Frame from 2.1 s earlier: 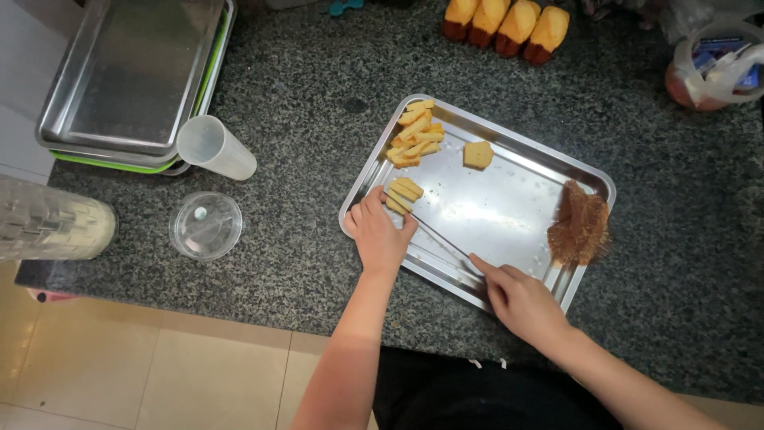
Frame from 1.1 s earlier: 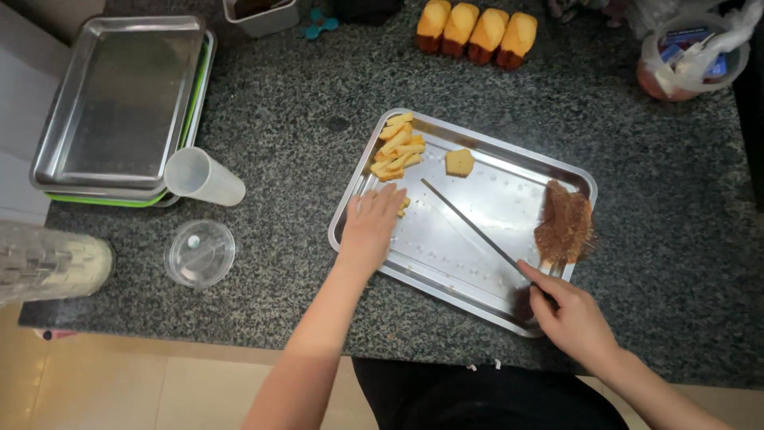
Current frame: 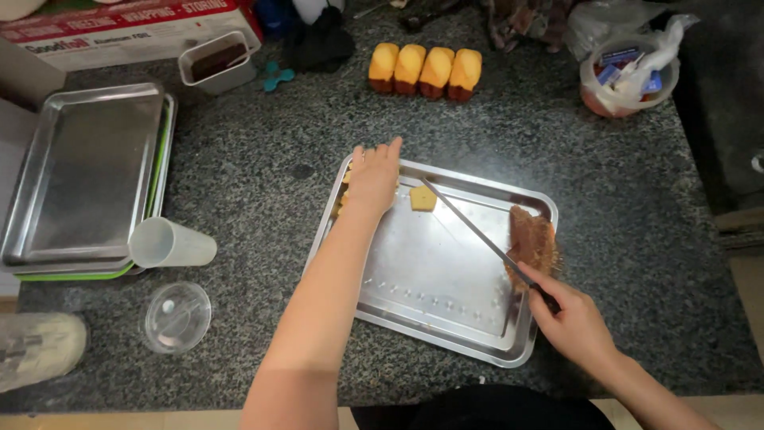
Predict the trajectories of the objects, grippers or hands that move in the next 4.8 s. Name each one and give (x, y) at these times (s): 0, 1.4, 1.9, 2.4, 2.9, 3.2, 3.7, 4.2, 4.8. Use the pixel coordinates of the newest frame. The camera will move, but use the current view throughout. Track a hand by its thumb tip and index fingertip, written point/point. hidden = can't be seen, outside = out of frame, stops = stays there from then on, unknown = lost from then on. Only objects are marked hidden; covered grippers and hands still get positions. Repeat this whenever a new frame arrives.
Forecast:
long serrated knife with dark handle: (497, 250) (461, 284) (463, 289) (395, 332) (395, 332) (395, 332) (395, 332) (429, 295) (419, 319)
pentagonal yellow cake slice: (423, 198) (362, 263) (361, 263) (362, 261) (363, 255) (361, 255) (360, 263) stops
left hand: (383, 179)/(396, 139) (377, 276)/(344, 251) (367, 273)/(337, 255) (361, 271)/(335, 258) (362, 269)/(335, 255) (359, 267)/(333, 252) (369, 282)/(344, 253) (369, 277)/(346, 256) (367, 272)/(349, 259)
right hand: (535, 298)/(520, 265) (503, 316)/(492, 289) (476, 320)/(492, 330) outside outside outside (438, 330)/(432, 312) (482, 317)/(466, 292) (472, 330)/(452, 303)

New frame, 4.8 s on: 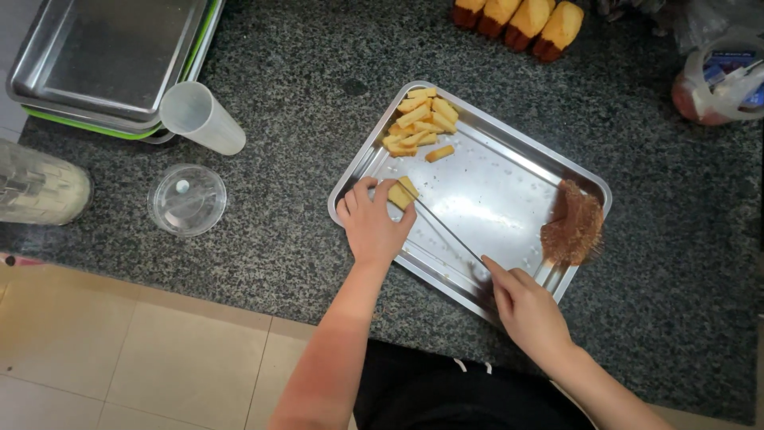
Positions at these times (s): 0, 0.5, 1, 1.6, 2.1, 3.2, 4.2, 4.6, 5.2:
long serrated knife with dark handle: (470, 252) (451, 235) (479, 261) (456, 251) (457, 248) (464, 254) (448, 239) (476, 256) (554, 221)
pentagonal yellow cake slice: (402, 192) (402, 191) (401, 193) (399, 193) (400, 191) (401, 191) (401, 191) (403, 189) (425, 189)
left hand: (407, 202)/(392, 184) (406, 202)/(391, 185) (407, 209)/(381, 183) (399, 208)/(383, 189) (398, 206)/(383, 189) (396, 209)/(378, 189) (398, 205)/(381, 191) (397, 204)/(380, 188) (400, 202)/(431, 178)
right hand: (498, 288)/(484, 257) (477, 267)/(463, 239) (511, 300)/(496, 269) (489, 285)/(476, 255) (488, 282)/(472, 254) (495, 286)/(478, 255) (478, 274)/(463, 245) (507, 295)/(491, 267) (544, 266)/(530, 270)

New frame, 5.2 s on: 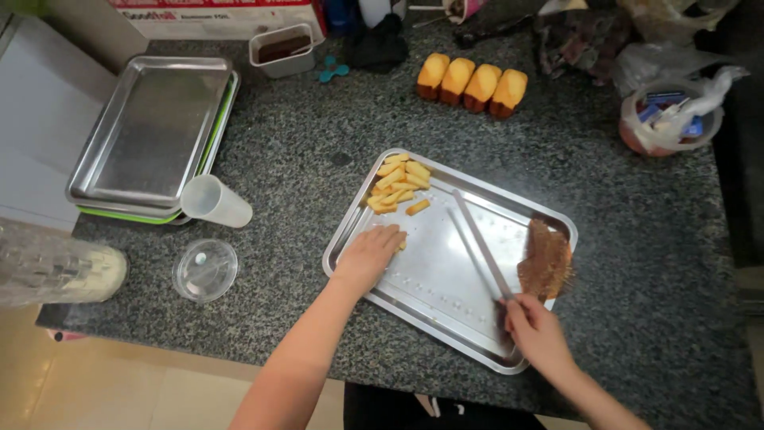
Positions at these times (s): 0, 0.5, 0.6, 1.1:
pentagonal yellow cake slice: (398, 242) (390, 218) (396, 198) (399, 178)
left hand: (378, 256)/(401, 233) (385, 228)/(392, 208) (388, 212)/(396, 185) (409, 205)/(402, 161)

